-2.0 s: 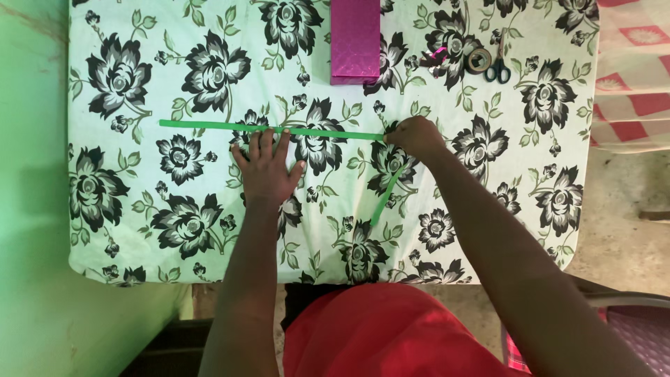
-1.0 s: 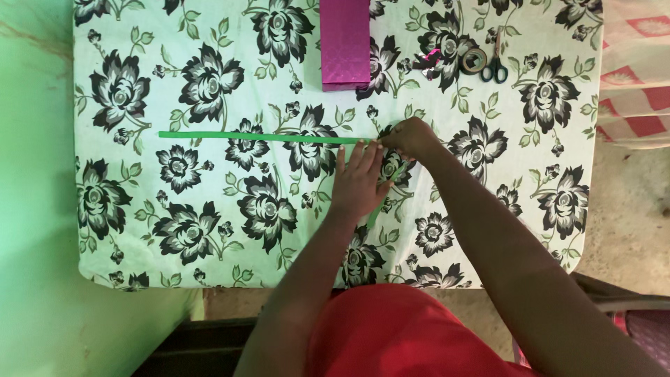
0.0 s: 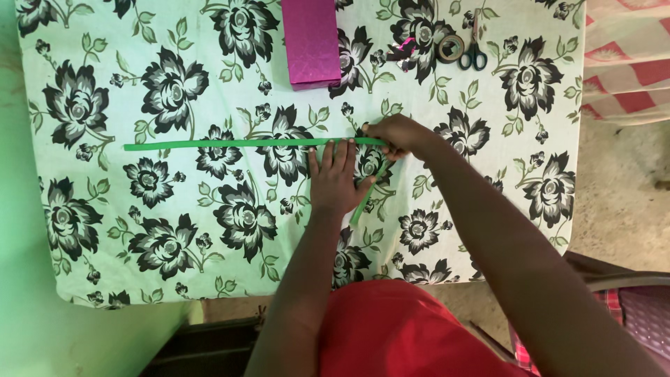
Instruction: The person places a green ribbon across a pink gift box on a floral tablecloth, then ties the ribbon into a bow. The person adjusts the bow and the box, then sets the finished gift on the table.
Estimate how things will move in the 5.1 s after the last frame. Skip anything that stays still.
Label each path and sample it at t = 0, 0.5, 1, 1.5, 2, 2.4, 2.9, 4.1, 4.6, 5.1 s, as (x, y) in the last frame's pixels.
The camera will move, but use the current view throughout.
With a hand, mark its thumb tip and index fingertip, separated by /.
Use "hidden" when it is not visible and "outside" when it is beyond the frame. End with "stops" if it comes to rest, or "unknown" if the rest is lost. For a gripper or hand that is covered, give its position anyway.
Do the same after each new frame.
green ribbon: (293, 142) (293, 141) (294, 140) (296, 140) (297, 141) (296, 140) (299, 140) (321, 141) (291, 138) (291, 138)
pink gift box: (312, 41) (312, 41) (312, 41) (312, 41) (312, 41) (312, 41) (312, 41) (312, 41) (312, 41) (317, 13)
left hand: (374, 176)/(348, 140) (372, 173)/(350, 139) (374, 172)/(351, 137) (374, 172)/(353, 138) (375, 172)/(354, 138) (376, 172)/(353, 138) (375, 171)/(354, 139) (319, 143)/(306, 112) (324, 112)/(293, 76) (352, 77)/(290, 35)
right hand: (364, 128)/(377, 147) (396, 137)/(405, 147) (439, 139)/(440, 143) (450, 136)/(458, 142) (461, 138)/(469, 138) (464, 137)/(471, 137) (471, 129)/(483, 123) (350, 175)/(366, 137) (333, 173)/(352, 134) (330, 166)/(351, 128)

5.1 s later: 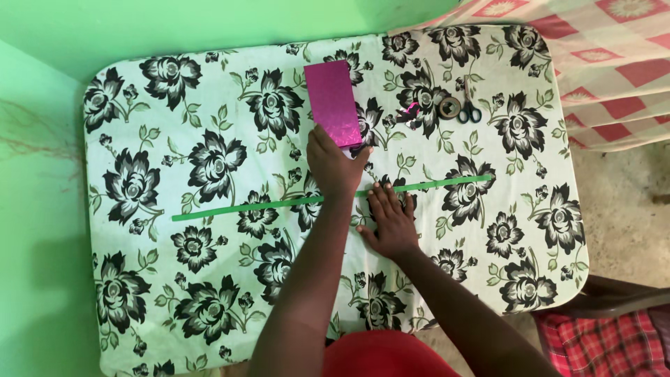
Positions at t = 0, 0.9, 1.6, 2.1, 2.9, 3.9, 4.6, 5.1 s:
pink gift box: (333, 104) (329, 101) (342, 184) (350, 209) (355, 213) (355, 215) stops
left hand: (369, 149)/(315, 125) (356, 140)/(311, 120) (363, 230)/(324, 207) (375, 249)/(337, 232) (365, 265)/(327, 241) (363, 272)/(333, 239) stops
right hand: (359, 227)/(373, 190) (360, 228)/(373, 192) (367, 234)/(380, 199) (381, 240)/(403, 205) (368, 250)/(374, 227) (367, 264)/(374, 228) (366, 266)/(382, 228) (368, 270)/(381, 234)

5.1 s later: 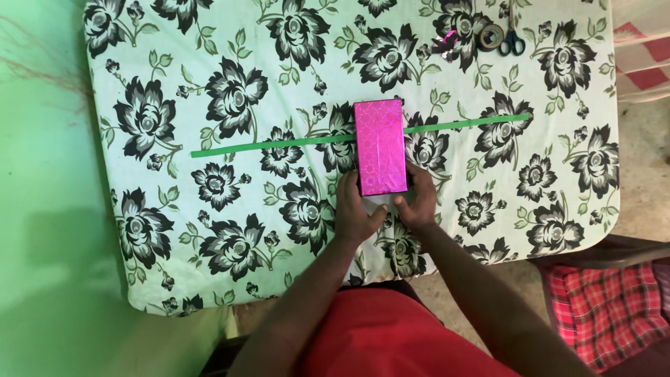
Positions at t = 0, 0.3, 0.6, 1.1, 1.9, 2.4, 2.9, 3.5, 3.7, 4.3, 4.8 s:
left hand: (382, 206)/(355, 172) (384, 204)/(354, 172) (390, 203)/(363, 175) (382, 188)/(347, 169) (411, 156)/(409, 142) (411, 150)/(411, 131) (419, 140)/(410, 118) (393, 116)/(392, 119) (390, 116)/(386, 128) (372, 110)/(381, 114) (391, 105)/(387, 118)
right hand: (395, 197)/(406, 164) (397, 196)/(407, 164) (407, 195)/(413, 167) (438, 159)/(446, 144) (440, 135)/(438, 123) (437, 129)/(438, 131) (422, 129)/(420, 118) (416, 111)/(411, 88) (393, 124)/(385, 91) (387, 143)/(393, 125) (386, 134)/(388, 125)

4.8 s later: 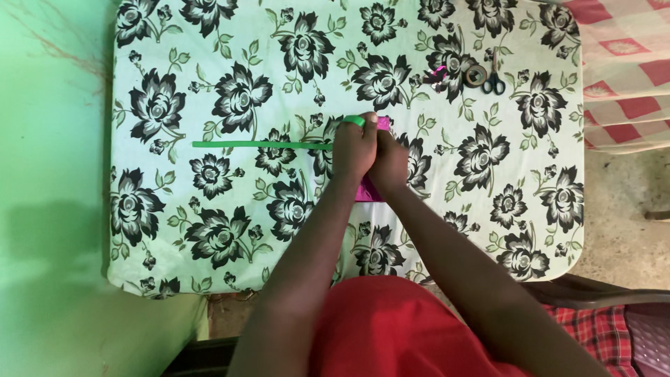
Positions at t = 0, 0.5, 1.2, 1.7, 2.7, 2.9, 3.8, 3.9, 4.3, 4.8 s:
green ribbon: (325, 147) (331, 146) (341, 147) (331, 145) (325, 144) (325, 146) (325, 144) (326, 141) (337, 123) (381, 130)
left hand: (375, 117)/(370, 129) (390, 113)/(389, 102) (439, 178)/(436, 142) (273, 149)/(274, 155) (278, 140)/(270, 150) (279, 140)/(270, 153) (281, 131)/(282, 138) (286, 124)/(287, 132) (334, 122)/(334, 127) (374, 130)/(369, 133)
right hand: (368, 143)/(371, 136) (367, 144)/(375, 137) (376, 137)/(379, 144) (377, 134)/(377, 137) (367, 136)/(374, 146) (367, 137)/(374, 146) (366, 139)/(373, 147) (366, 139)/(373, 147) (371, 137)/(377, 142) (387, 133)/(384, 143)

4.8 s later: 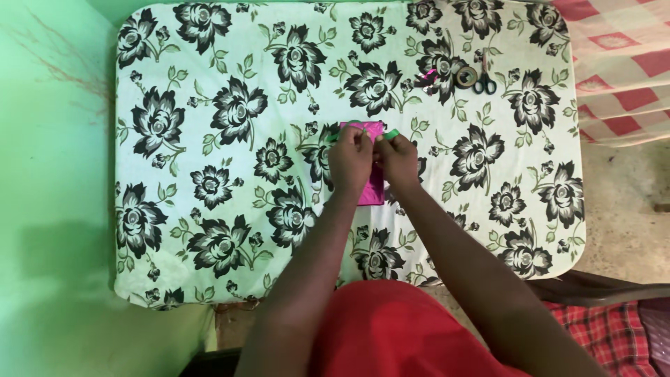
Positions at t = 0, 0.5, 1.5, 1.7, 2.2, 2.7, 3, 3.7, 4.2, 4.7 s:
green ribbon: (373, 134) (382, 131) (354, 137) (347, 155) (356, 162) (363, 168) (365, 164) (362, 153) (366, 143) (365, 135)
left hand: (366, 135)/(361, 138) (375, 139)/(372, 131) (380, 143)/(378, 147) (379, 142)/(375, 145) (359, 151)/(362, 148) (366, 155)/(370, 149) (367, 150)/(369, 143) (363, 142)/(368, 138) (366, 137)/(372, 136) (367, 135)/(376, 134)
right hand: (379, 137)/(377, 147) (390, 131)/(389, 144) (361, 155)/(363, 147) (358, 174)/(362, 167) (368, 200)/(369, 185) (371, 138)/(370, 152) (380, 139)/(378, 147) (386, 136)/(388, 119) (380, 180)/(375, 171) (372, 176)/(365, 171)

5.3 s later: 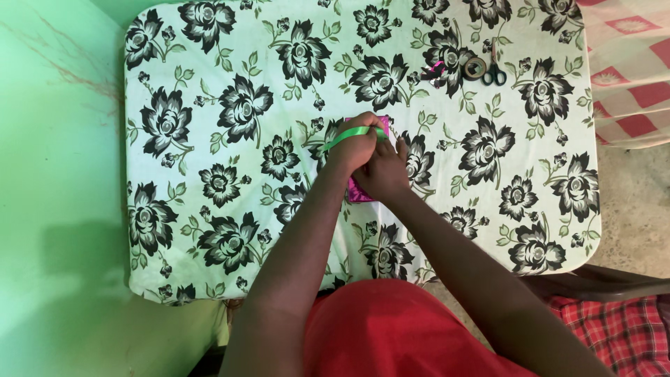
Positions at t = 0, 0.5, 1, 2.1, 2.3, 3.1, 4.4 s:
green ribbon: (366, 131) (365, 131) (367, 151) (381, 130) (380, 131) (368, 131) (372, 133)
right hand: (356, 168)/(361, 146) (375, 180)/(377, 167) (393, 113)/(385, 128) (391, 100)/(388, 102) (387, 96)/(384, 100) (397, 123)/(391, 122) (390, 117)/(385, 127)

